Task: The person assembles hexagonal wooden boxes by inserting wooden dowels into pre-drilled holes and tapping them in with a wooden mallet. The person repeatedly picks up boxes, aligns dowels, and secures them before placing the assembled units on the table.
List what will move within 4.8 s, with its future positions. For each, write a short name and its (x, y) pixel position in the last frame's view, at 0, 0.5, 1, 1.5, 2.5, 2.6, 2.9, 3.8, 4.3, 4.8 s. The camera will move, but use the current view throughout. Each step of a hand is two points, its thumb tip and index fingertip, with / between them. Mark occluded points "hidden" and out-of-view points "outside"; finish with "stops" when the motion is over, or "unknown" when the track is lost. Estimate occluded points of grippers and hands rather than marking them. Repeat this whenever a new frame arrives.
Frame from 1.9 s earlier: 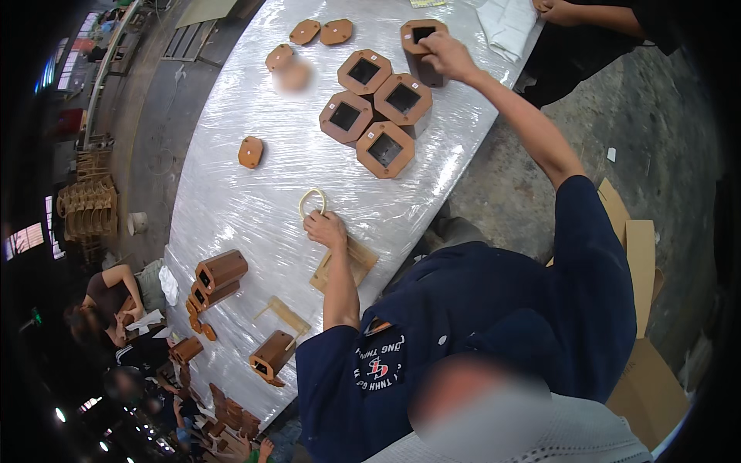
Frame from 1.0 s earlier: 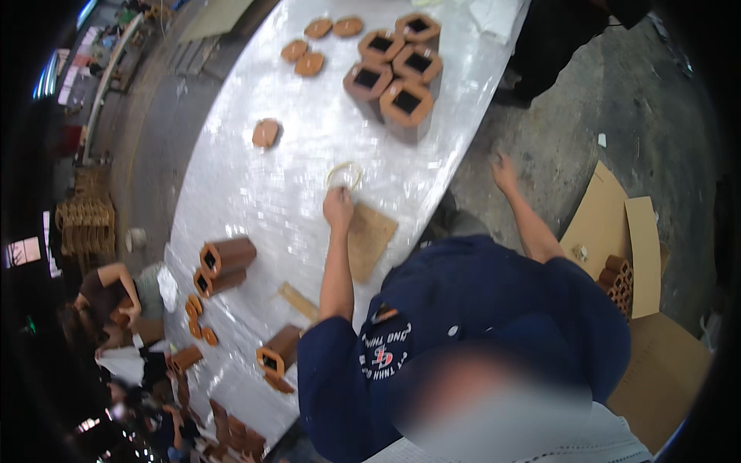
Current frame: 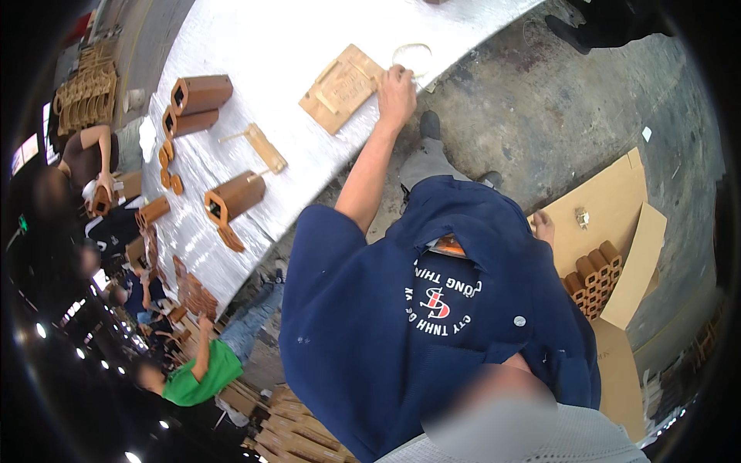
brown hollow wooden box: hidden hidden (582, 284) (582, 284) (582, 284) (582, 284) (576, 279) (542, 279) (514, 254) (375, 102)
brown hollow wooden box: hidden hidden (587, 297) (587, 297) (587, 297) (587, 297) (584, 294) (566, 260) (502, 218) (311, 55)
pair of brown hollow wooden boxes: hidden hidden (568, 292) (568, 292) (564, 292) (564, 292) (565, 291) (538, 331) (587, 248) (462, 42)
thin pale tape ring: (412, 61) hidden hidden hidden hidden hidden hidden hidden (397, 47) (397, 47)
left hand: (411, 84)/(410, 76) (523, 156)/(526, 145) (564, 136)/(559, 129) (627, 267)/(631, 259) (582, 287)/(593, 284) (582, 289)/(591, 290) (581, 288)/(581, 292) (554, 278)/(560, 269) (508, 254)/(506, 237) (344, 93)/(316, 67)
right hand: (535, 214)/(537, 210) (559, 259)/(560, 256) (518, 277)/(512, 274) (508, 303)/(504, 308) (565, 291)/(570, 297) (565, 291)/(569, 296) (566, 289)/(569, 295) (539, 335)/(549, 336) (589, 264)/(603, 250) (493, 53)/(453, 23)

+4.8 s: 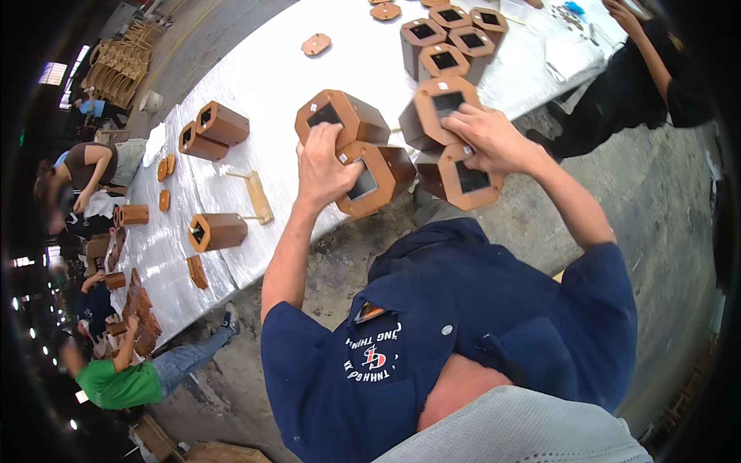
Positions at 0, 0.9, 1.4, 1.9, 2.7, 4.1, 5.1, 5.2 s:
brown hollow wooden box: (374, 177) (368, 80) (361, 80) (332, 129) (335, 148) (332, 157) (313, 123) (312, 112)
brown hollow wooden box: (340, 123) (344, 60) stops
pair of brown hollow wooden boxes: (453, 144) (392, 52) stops
left hand: (355, 160)/(343, 133) (358, 68)/(346, 53) (304, 193)/(294, 190) (325, 217)/(315, 204) (346, 207)/(334, 190) (337, 178)/(322, 135) (293, 133)/(266, 113) (261, 131)/(268, 112)
right hand: (473, 154)/(450, 127) (402, 56)/(374, 39) (366, 92)/(357, 72) (338, 142)/(328, 119) (339, 171)/(328, 152) (373, 176)/(372, 164) (358, 178)/(357, 153) (344, 161)/(342, 130)

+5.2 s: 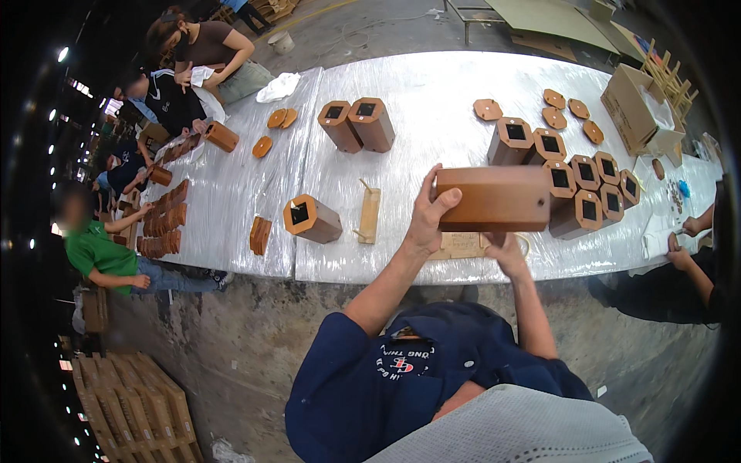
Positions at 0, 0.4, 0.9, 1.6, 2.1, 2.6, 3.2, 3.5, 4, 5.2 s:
brown hollow wooden box: (492, 199) (515, 158) (548, 133) (548, 138) (559, 156) (517, 156) (494, 155) (485, 159) (497, 171) (497, 202)
wooden block with two dowels: (369, 214) (369, 214) (372, 209) (404, 230) (384, 217) (329, 164) (355, 106) (353, 92) (376, 147) (341, 151)
left hand: (459, 195)/(456, 171) (449, 220)/(475, 194) (383, 219)/(370, 200) (397, 234)/(393, 220) (389, 223)/(369, 196) (323, 175)/(343, 129) (354, 96)/(352, 80) (348, 77)/(354, 76) (376, 144)/(369, 111) (336, 135)/(343, 123)
right hand: (481, 248)/(487, 216) (564, 180)/(530, 143) (587, 124)/(529, 94) (585, 130)/(533, 101) (584, 136)/(537, 109) (567, 134)/(522, 110) (553, 133)/(510, 110) (539, 136)/(505, 110) (555, 160)/(508, 122) (531, 175)/(491, 152)

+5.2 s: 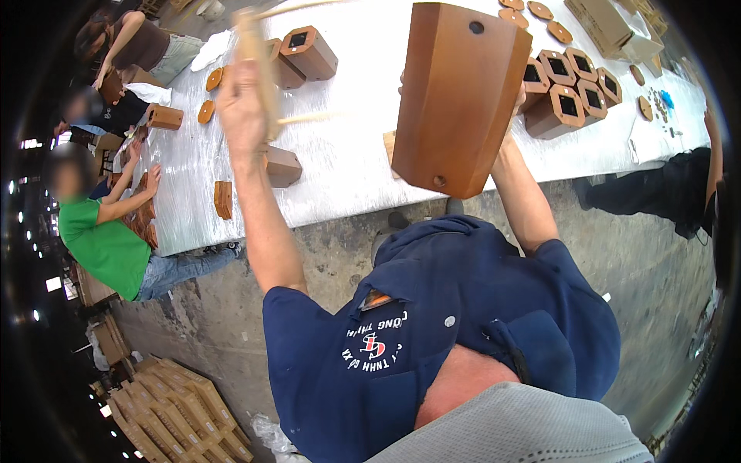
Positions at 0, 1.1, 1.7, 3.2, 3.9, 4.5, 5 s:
brown hollow wooden box: (461, 98) (463, 69) (440, 67) (477, 48) (429, 46) (358, 27) (284, 25)
wooden block with two dowels: (257, 75) (378, 119) (365, 80) (345, 168) (343, 166) (333, 167) (333, 167)
left hand: (251, 61)/(261, 49) (404, 184)/(323, 142) (414, 132)/(352, 78) (346, 163)/(339, 163) (354, 158)/(334, 148) (356, 147)/(338, 138) (358, 151)/(340, 139)
right hand: (495, 63)/(445, 47) (485, 128)/(450, 54) (478, 114)/(431, 37) (502, 15)/(452, 5) (466, 31)/(448, 25) (354, 29)/(385, 9) (296, 39)/(301, 9)

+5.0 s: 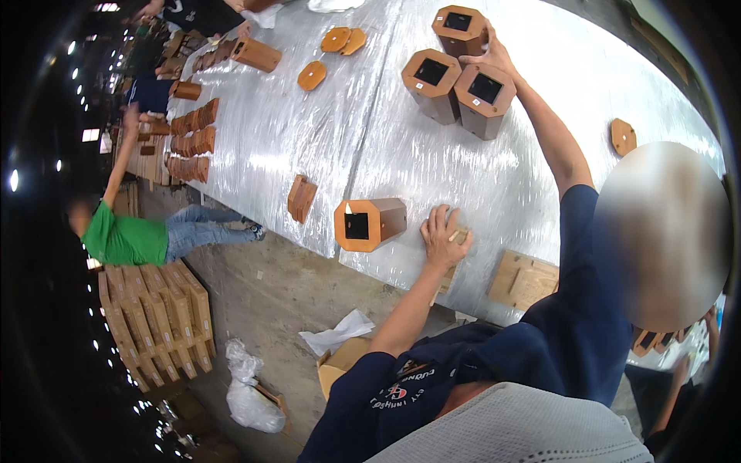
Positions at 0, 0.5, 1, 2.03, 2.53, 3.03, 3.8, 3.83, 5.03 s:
brown hollow wooden box: (643, 220) (635, 207) (627, 202) (553, 286) (549, 283) (555, 285) (542, 314) (544, 314) (561, 310)
left hand: (468, 235)/(458, 211) (464, 230)/(451, 205) (467, 240)/(458, 208) (510, 282)/(519, 262) (515, 281)/(520, 255) (528, 350)/(544, 334) (528, 328)/(565, 312) (526, 329)/(565, 313) (516, 332)/(535, 280)
right hand: (462, 53)/(483, 16) (612, 188)/(633, 183) (631, 210)/(643, 206) (542, 317)/(550, 308) (541, 312)/(551, 306) (598, 290)/(586, 273) (535, 308)/(549, 292) (536, 308)/(549, 293) (560, 325)/(587, 274)

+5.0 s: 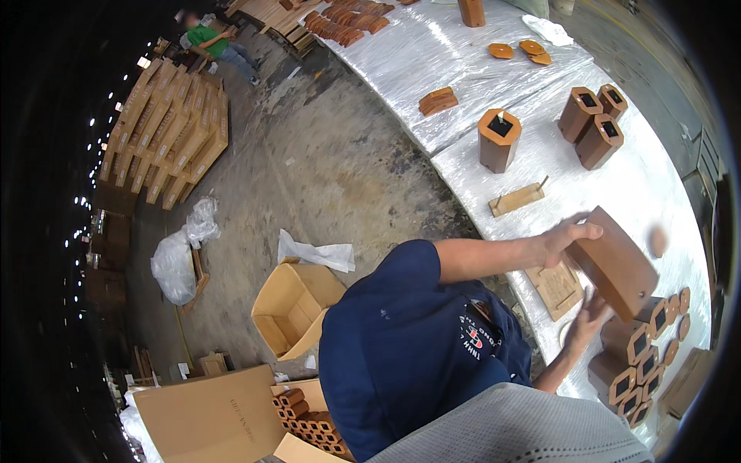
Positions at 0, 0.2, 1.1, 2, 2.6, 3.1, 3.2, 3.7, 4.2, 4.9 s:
brown hollow wooden box: (611, 263) (637, 290) (678, 292) (656, 303) (639, 286) (637, 273) (634, 269) (632, 294) (639, 302) (641, 312)
wooden block with two dowels: (516, 199) (516, 199) (524, 199) (632, 194) (660, 269) (656, 265) (652, 253) (615, 141) (679, 290) (667, 327)
left hand: (598, 233)/(603, 230) (606, 250)/(612, 265) (514, 213)/(519, 190) (590, 200)/(612, 136) (612, 275)/(634, 225) (610, 276)/(624, 208) (612, 253)/(623, 198) (598, 136)/(591, 88) (611, 278)/(639, 208) (586, 322)/(629, 289)
right hand: (584, 308)/(611, 289) (646, 329)/(650, 298) (691, 300)/(697, 259) (679, 335)/(685, 280) (659, 326)/(666, 275) (636, 319)/(662, 264) (643, 332)/(663, 259) (657, 337)/(663, 280) (652, 340)/(665, 288) (617, 349)/(651, 295)

